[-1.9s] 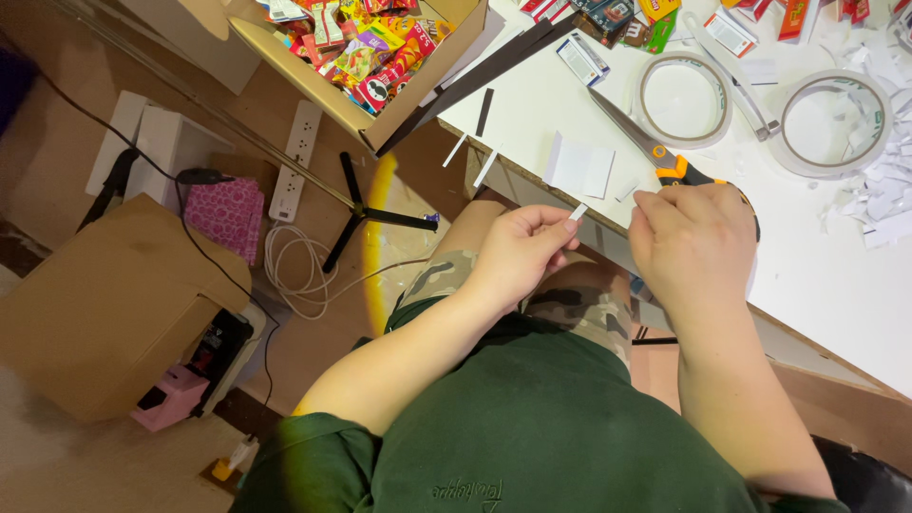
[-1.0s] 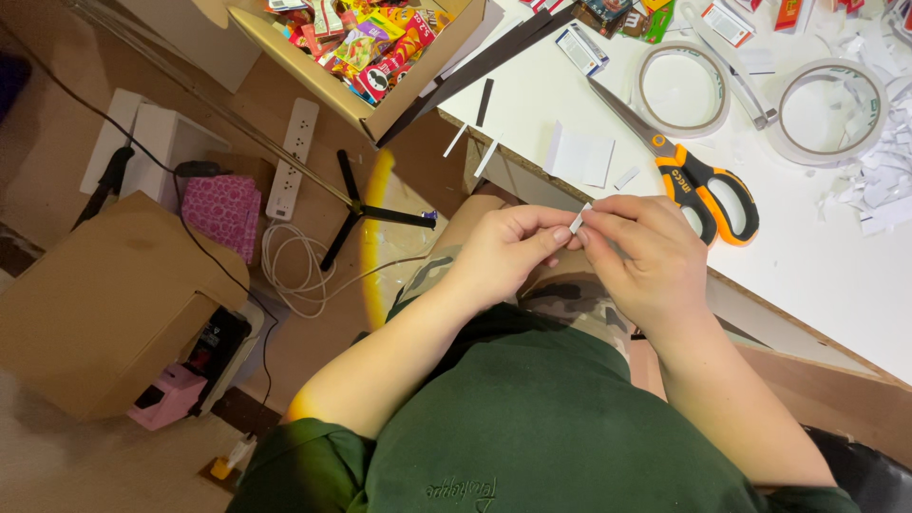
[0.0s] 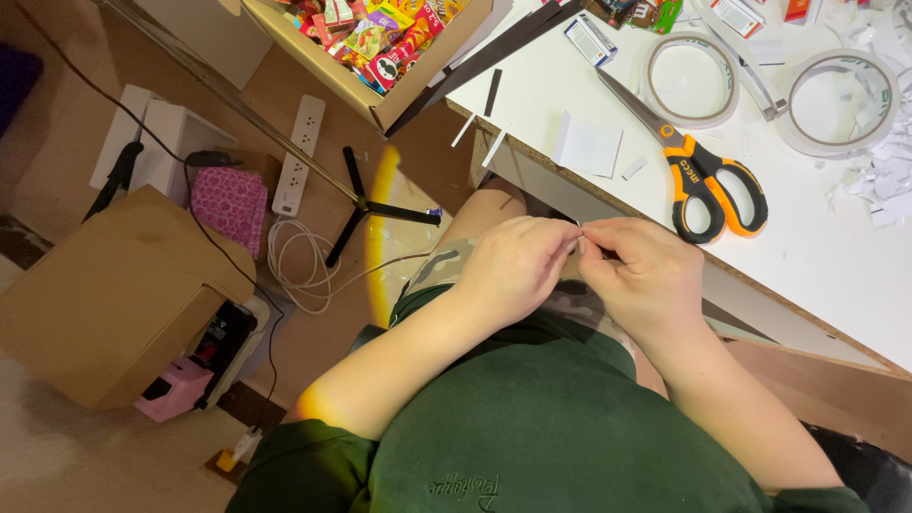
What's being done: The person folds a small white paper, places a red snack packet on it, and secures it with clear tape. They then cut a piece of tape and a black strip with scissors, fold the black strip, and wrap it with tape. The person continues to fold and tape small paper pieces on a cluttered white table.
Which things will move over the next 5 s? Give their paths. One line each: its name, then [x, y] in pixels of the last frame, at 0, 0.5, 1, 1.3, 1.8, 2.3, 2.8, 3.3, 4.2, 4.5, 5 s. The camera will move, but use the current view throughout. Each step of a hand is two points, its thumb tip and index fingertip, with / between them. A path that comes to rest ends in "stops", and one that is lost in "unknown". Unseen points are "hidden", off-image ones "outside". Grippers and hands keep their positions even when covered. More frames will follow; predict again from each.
short black strip with white backing: [579, 232] [576, 232] [581, 233] [582, 234] [582, 231] [587, 230] [566, 214] [536, 144] [544, 137] stops
short black strip with white backing: [634, 168] [634, 168] [634, 168] [634, 168] [634, 168] [634, 168] [634, 168] [634, 168] [614, 200] [609, 209] [615, 217]
left hand: [571, 243]/[574, 245] [564, 238]/[569, 240] [567, 236]/[575, 238] [569, 239]/[575, 240] [572, 238]/[576, 241] [567, 232]/[577, 234] [547, 226]/[555, 231] [525, 160]/[535, 165] [562, 200]/[573, 201] [602, 205]/[611, 201] [584, 251]/[606, 220]
right hand: [581, 239]/[586, 233] [586, 242]/[579, 236] [595, 231]/[594, 229] [595, 229]/[591, 232] [586, 232]/[585, 230] [618, 220]/[615, 226] [679, 195]/[678, 194] [682, 191]/[671, 180] [618, 200]/[626, 185] [617, 209]/[618, 203] [619, 227]/[620, 219]

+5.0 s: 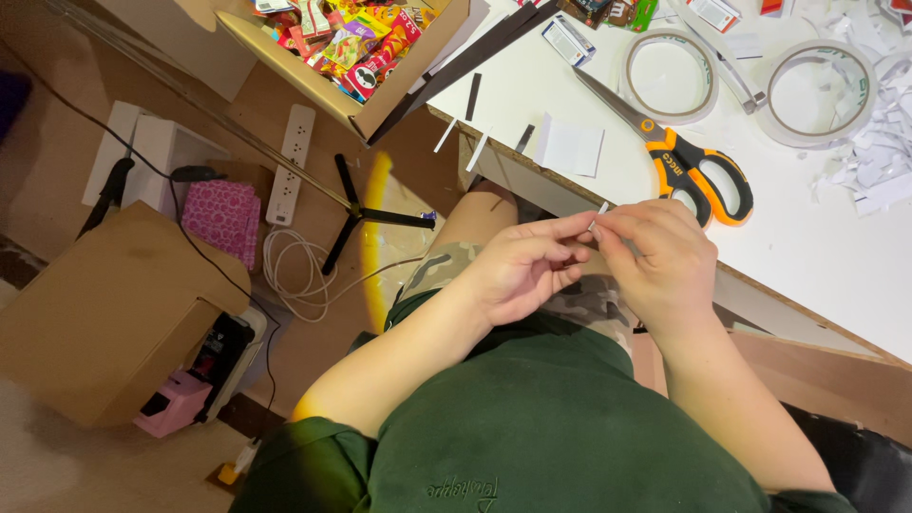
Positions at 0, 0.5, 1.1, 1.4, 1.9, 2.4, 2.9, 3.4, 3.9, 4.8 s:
short black strip with white backing: [598, 215] [599, 222] [590, 228] [593, 246] [592, 240] [581, 238] [585, 242] [583, 248] [592, 244] [621, 181]
orange and black scissors: [661, 138] [661, 138] [661, 138] [661, 138] [661, 138] [661, 138] [661, 138] [661, 138] [661, 138] [741, 162]
left hand: [570, 250]/[591, 218] [561, 266]/[590, 230] [579, 248]/[585, 228] [583, 247]/[587, 232] [581, 244]/[583, 247] [566, 248]/[569, 258] [575, 251]/[571, 255] [575, 254]/[570, 260] [577, 252]/[576, 255] [623, 197]/[602, 215]
right hand: [604, 225]/[604, 217] [600, 231]/[602, 230] [593, 224]/[593, 235] [614, 216]/[613, 232] [604, 224]/[607, 236] [662, 210]/[655, 214] [594, 238]/[597, 231] [594, 236]/[598, 243] [644, 226]/[627, 227] [747, 204]/[736, 178]

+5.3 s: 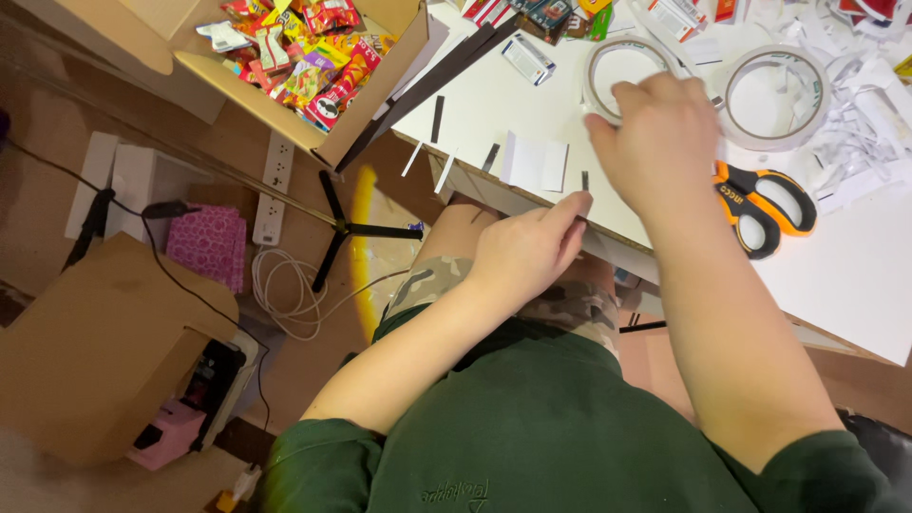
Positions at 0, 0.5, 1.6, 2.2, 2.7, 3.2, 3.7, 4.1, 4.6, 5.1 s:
short black strip with white backing: [584, 181] [591, 174] [591, 178] [591, 178] [579, 213] [597, 221] [614, 238] [608, 252] [600, 261] [591, 264]
thin white tape roll: [630, 80] [649, 47] [708, 131] [715, 117] [642, 126] [719, 174] [731, 202] [728, 207] [721, 227] [721, 250]
left hand: [576, 228]/[582, 206] [580, 211]/[577, 209] [606, 211]/[602, 167] [571, 231]/[574, 230] [570, 222]/[573, 221] [578, 228]/[582, 230] [598, 253]/[605, 250] [594, 256]/[603, 251] [590, 261]/[591, 258] [576, 270]/[576, 278]
right hand: [596, 118]/[615, 100] [632, 107]/[633, 88] [639, 185]/[654, 172] [623, 176]/[652, 155] [596, 191]/[602, 174] [618, 221]/[665, 200] [617, 244]/[671, 226] [613, 248]/[665, 231] [604, 258]/[647, 247] [616, 258]/[650, 255]

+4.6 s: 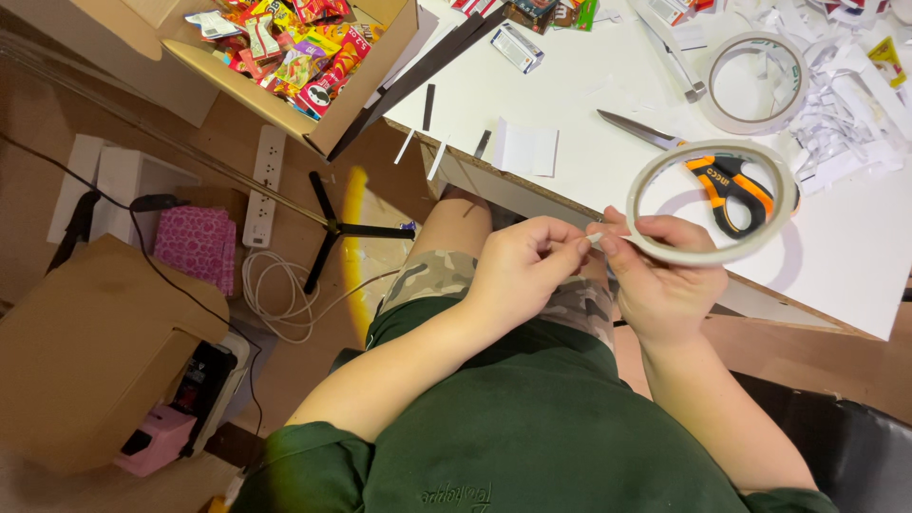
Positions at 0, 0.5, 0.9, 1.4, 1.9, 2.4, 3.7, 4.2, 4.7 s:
short black strip with white backing: [593, 239] [585, 241] [581, 245] [579, 237] [578, 238] [556, 238] [556, 233] [550, 244] hidden
thin white tape roll: [710, 202] [711, 223] [703, 226] [685, 231] [653, 228] [633, 239] [648, 215] [636, 216] [653, 230]
left hand: [583, 242]/[584, 239] [570, 249]/[570, 258] [573, 254]/[568, 257] [567, 243]/[570, 250] [569, 244]/[560, 243] [544, 240]/[547, 244] [547, 238]/[547, 228] [548, 239]/[554, 240] [522, 217]/[533, 224]
right hand: [597, 239]/[638, 226] [609, 238]/[641, 232] [603, 239]/[639, 231] [580, 234]/[621, 229] [556, 236]/[598, 222] [554, 236]/[592, 220] [554, 227]/[593, 220] [546, 248]/[587, 235] [568, 264]/[611, 254]

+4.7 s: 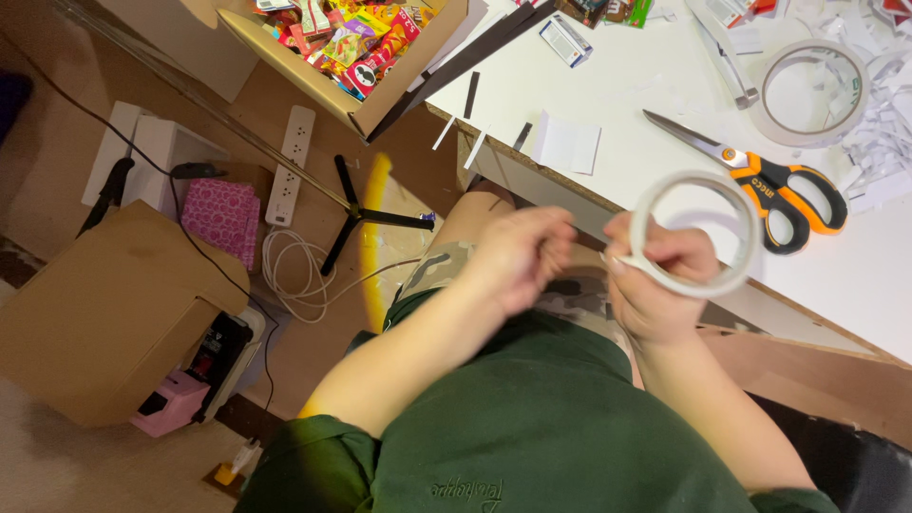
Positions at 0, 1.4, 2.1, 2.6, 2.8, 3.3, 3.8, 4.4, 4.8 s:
short black strip with white backing: [522, 135] [522, 135] [536, 170] [600, 210] [602, 212] [606, 211] [600, 215] [598, 242] [601, 248]
short black strip with white backing: hidden [596, 184] [611, 172] stops
thin white tape roll: [694, 234] [720, 168] [746, 176] [696, 207] [696, 208] [699, 214] [696, 215] [709, 213] [694, 212]
left hand: [557, 212]/[566, 219] [517, 165]/[526, 173] [526, 182]/[531, 176] [583, 222]/[594, 205] [588, 234]/[601, 215] [589, 227]/[599, 219] [583, 225]/[594, 234] [584, 237]/[588, 255] [591, 240]/[598, 257]
right hand: [601, 262]/[647, 255] [617, 184]/[644, 167] [639, 167]/[660, 163] [604, 221]/[636, 210] [605, 226]/[635, 217] [594, 231]/[627, 221] [594, 231]/[627, 222] [601, 248]/[632, 236] [598, 252]/[625, 233]

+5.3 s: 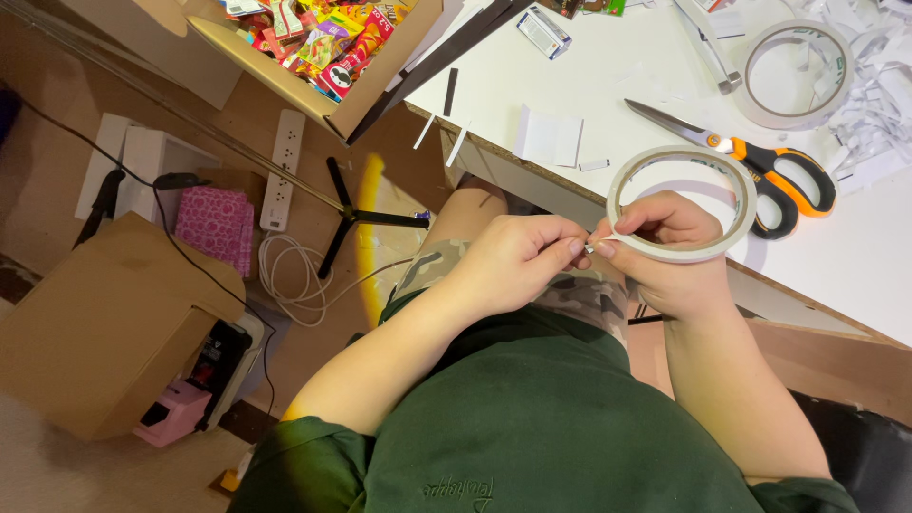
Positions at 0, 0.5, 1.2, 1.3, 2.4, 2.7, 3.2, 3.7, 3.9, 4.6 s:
short black strip with white backing: [587, 247] [586, 246] [588, 239] [589, 238] [587, 237] [586, 228] [589, 235] [556, 216] [566, 216] [574, 222]
thin white tape roll: [681, 202] [682, 209] [715, 215] [714, 211] [697, 209] [700, 231] [696, 264] [792, 172] [641, 143] [686, 131]
left hand: [577, 238]/[586, 253] [578, 246]/[583, 254] [575, 245]/[565, 259] [574, 246]/[564, 263] [581, 242]/[583, 224] [579, 225]/[588, 228] [583, 233]/[591, 240] [554, 215]/[563, 220] [563, 220]/[575, 214] [572, 229]/[574, 231]
right hand: [587, 248]/[614, 231] [585, 247]/[611, 231] [607, 231]/[638, 226] [606, 232]/[638, 226] [601, 237]/[642, 219] [588, 234]/[630, 222] [579, 246]/[612, 246] [684, 206]/[701, 191] [666, 176]/[669, 159] [586, 218]/[589, 211]

